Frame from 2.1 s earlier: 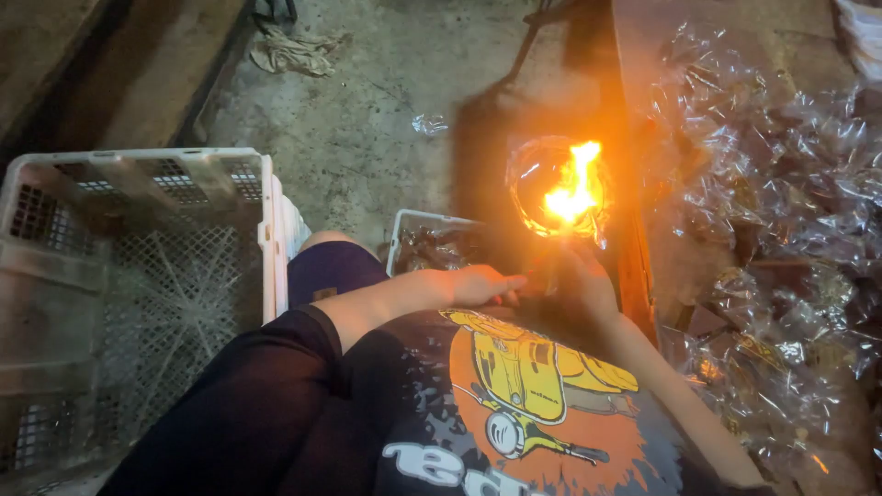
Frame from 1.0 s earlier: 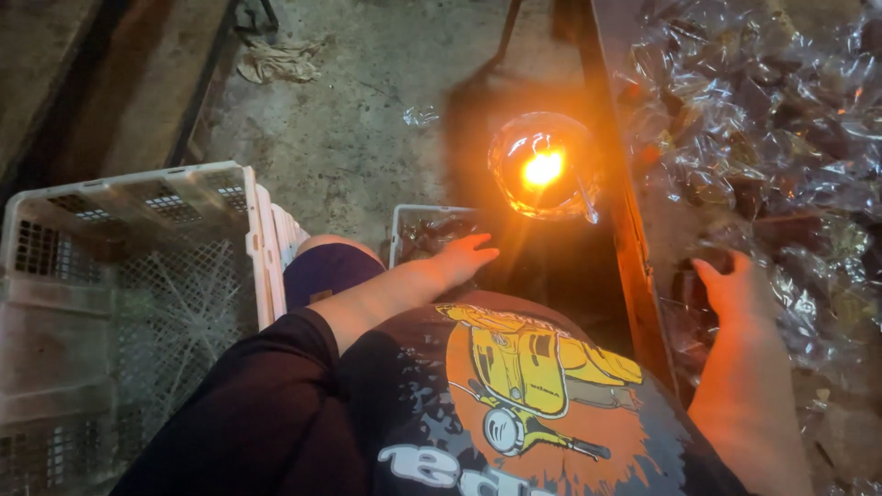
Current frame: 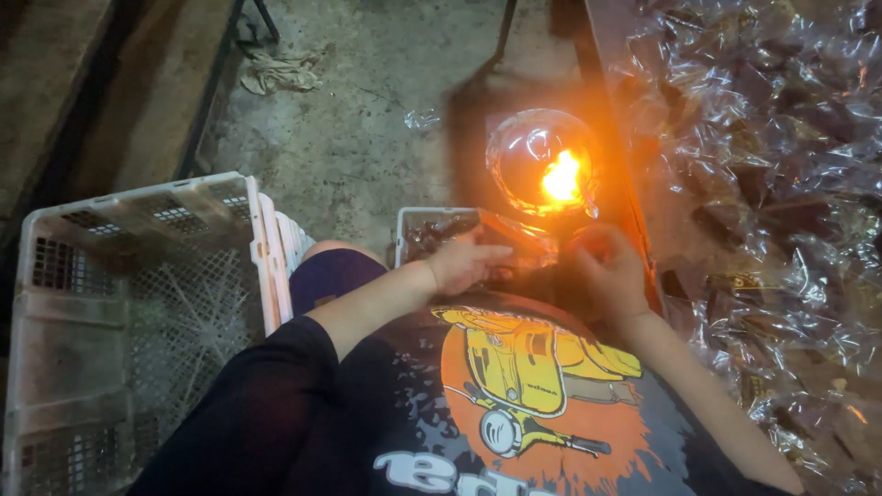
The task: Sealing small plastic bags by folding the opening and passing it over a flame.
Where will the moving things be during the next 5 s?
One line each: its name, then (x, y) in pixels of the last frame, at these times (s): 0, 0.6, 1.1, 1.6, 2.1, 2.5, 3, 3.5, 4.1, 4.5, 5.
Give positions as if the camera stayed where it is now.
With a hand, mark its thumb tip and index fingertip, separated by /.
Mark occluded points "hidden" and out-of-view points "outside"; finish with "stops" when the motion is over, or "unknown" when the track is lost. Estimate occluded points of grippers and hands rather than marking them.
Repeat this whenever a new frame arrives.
small clear plastic bag with brown contents: (518, 248) (523, 244) (533, 256) (519, 252) (511, 273) (500, 270) (536, 233) (515, 250) hidden hidden hidden
small clear plastic bag with brown contents: (719, 225) (719, 225) (719, 225) (719, 225) (719, 225) (719, 225) (719, 225) (719, 225) (719, 225) (698, 211) (540, 281)
left hand: (515, 250)/(507, 224) (520, 244)/(500, 236) (514, 250)/(510, 246) (500, 230)/(497, 229) (527, 294)/(534, 280) (507, 236)/(514, 217) (492, 228)/(500, 220) (514, 237)/(513, 214) (496, 252)/(488, 238) (498, 258)/(494, 252) (538, 291)/(534, 238)
right hand: (577, 248)/(582, 243) (560, 243)/(563, 251) (569, 247)/(577, 233) (546, 256)/(555, 261) (521, 271)/(516, 276) (509, 274)/(504, 269) (495, 204)/(496, 206) (525, 255)/(531, 264) (686, 228)/(725, 205) (702, 219)/(710, 231) (549, 261)/(557, 274)

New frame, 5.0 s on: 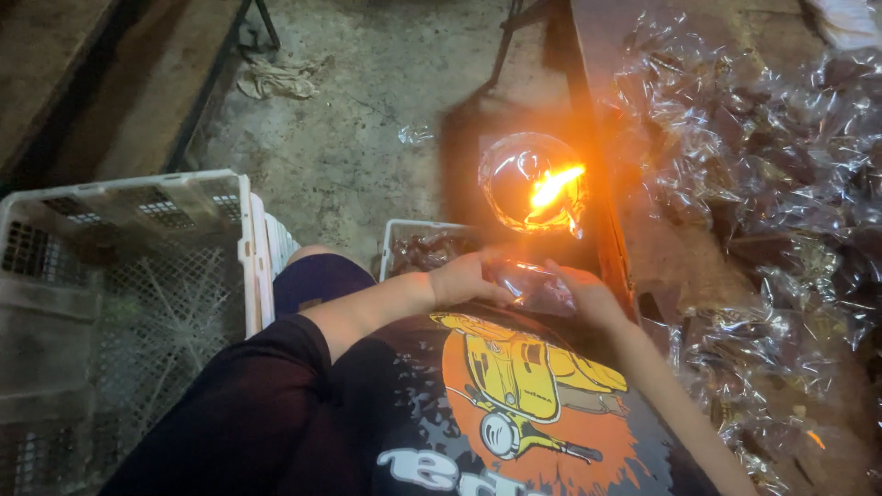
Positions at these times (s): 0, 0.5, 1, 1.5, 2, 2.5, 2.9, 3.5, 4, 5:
small clear plastic bag with brown contents: (533, 287) (534, 265) (532, 276) (527, 260) (544, 284) (547, 271) (545, 270) (569, 242) (554, 254) hidden
left hand: (527, 304)/(525, 253) (503, 251)/(504, 232) (508, 253)/(509, 257) (507, 259)/(502, 233) (515, 264)/(510, 261) (519, 275)/(518, 252) (536, 301)/(527, 276) (529, 220)/(526, 238) (525, 266)/(517, 239) (370, 283)/(357, 273)
right hand: (539, 275)/(546, 288) (582, 245)/(566, 248) (513, 280)/(516, 276) (529, 269)/(533, 270) (539, 257)/(567, 233) (528, 263)/(530, 271) (535, 260)/(544, 255) (589, 240)/(584, 239) (548, 248)/(541, 258) (734, 244)/(800, 228)

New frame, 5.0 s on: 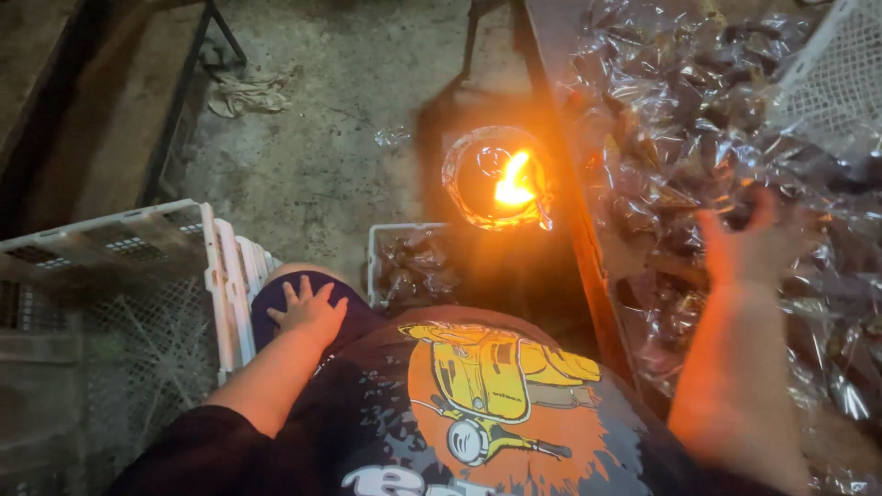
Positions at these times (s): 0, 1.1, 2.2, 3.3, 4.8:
small clear plastic bag with brown contents: hidden (702, 232) (500, 255) (511, 270) (499, 267)
left hand: (347, 297)/(334, 288) (354, 293)/(351, 293) (482, 236)/(487, 236) (501, 282)/(492, 246) (490, 253)/(482, 229)
right hand: (701, 217)/(765, 193) (689, 246)/(716, 229) (572, 239)/(572, 226) (518, 226)/(521, 242) (479, 270)/(484, 289)

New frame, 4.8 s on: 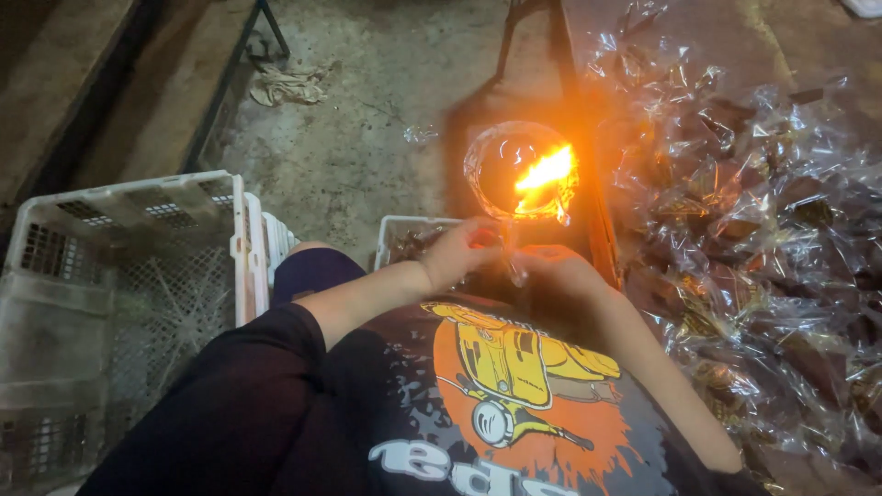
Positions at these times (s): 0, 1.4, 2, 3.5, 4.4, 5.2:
small clear plastic bag with brown contents: hidden (511, 247) (509, 251) (540, 236) (500, 267) hidden
left hand: (504, 245)/(498, 222) (501, 252)/(492, 223) (496, 244)/(495, 228) (516, 222)/(517, 233) (503, 250)/(497, 230) (483, 229)/(500, 240)
right hand: (490, 255)/(493, 276) (549, 231)/(569, 197) (528, 233)/(525, 239) (587, 215)/(580, 230) (608, 192)/(623, 188) (621, 226)/(624, 221)

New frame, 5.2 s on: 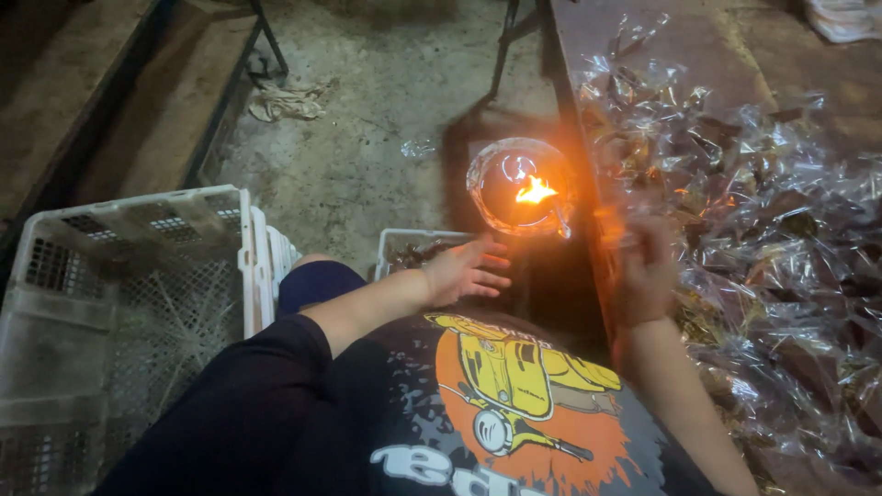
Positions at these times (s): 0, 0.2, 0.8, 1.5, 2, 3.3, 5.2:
small clear plastic bag with brown contents: (617, 237) (501, 242) (510, 254) (514, 272) (502, 265) (542, 250) hidden
left hand: (487, 238)/(502, 249) (492, 242)/(492, 235) (491, 248)/(488, 238) (502, 257)/(496, 257) (496, 245)/(492, 250) (519, 238)/(520, 259) (501, 258)/(496, 241)
right hand: (621, 234)/(624, 230) (538, 265)/(535, 258) (518, 266)/(536, 257) (528, 254)/(525, 247) (512, 275)/(519, 269) (562, 234)/(560, 230) (533, 249)/(543, 229)

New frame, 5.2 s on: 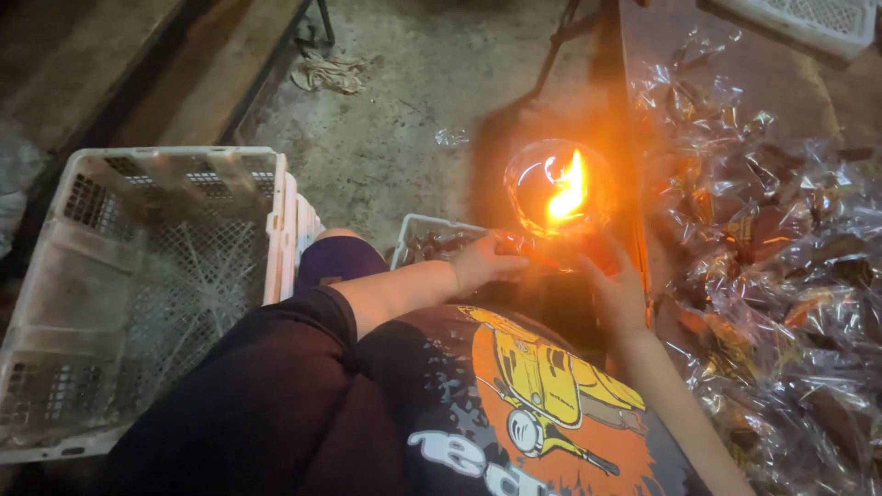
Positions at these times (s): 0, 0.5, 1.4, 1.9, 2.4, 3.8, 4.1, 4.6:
small clear plastic bag with brown contents: (551, 254) (538, 267) (565, 268) (583, 248) (569, 255) hidden hidden hidden
small clear plastic bag with brown contents: hidden hidden hidden hidden hidden (661, 255) (661, 252) (693, 251)
left hand: (529, 260)/(526, 242) (525, 251)/(516, 251) (547, 294)/(540, 279) (545, 265)/(534, 278) (545, 238)/(537, 264) (511, 269)/(502, 259) (511, 272)/(504, 261) (525, 261)/(522, 252)
right hand: (567, 255)/(580, 237) (547, 260)/(560, 249) (613, 241)/(599, 242) (636, 242)/(623, 240) (614, 245)/(605, 246) (657, 273)/(669, 260) (653, 272)/(664, 264) (675, 254)/(708, 240)

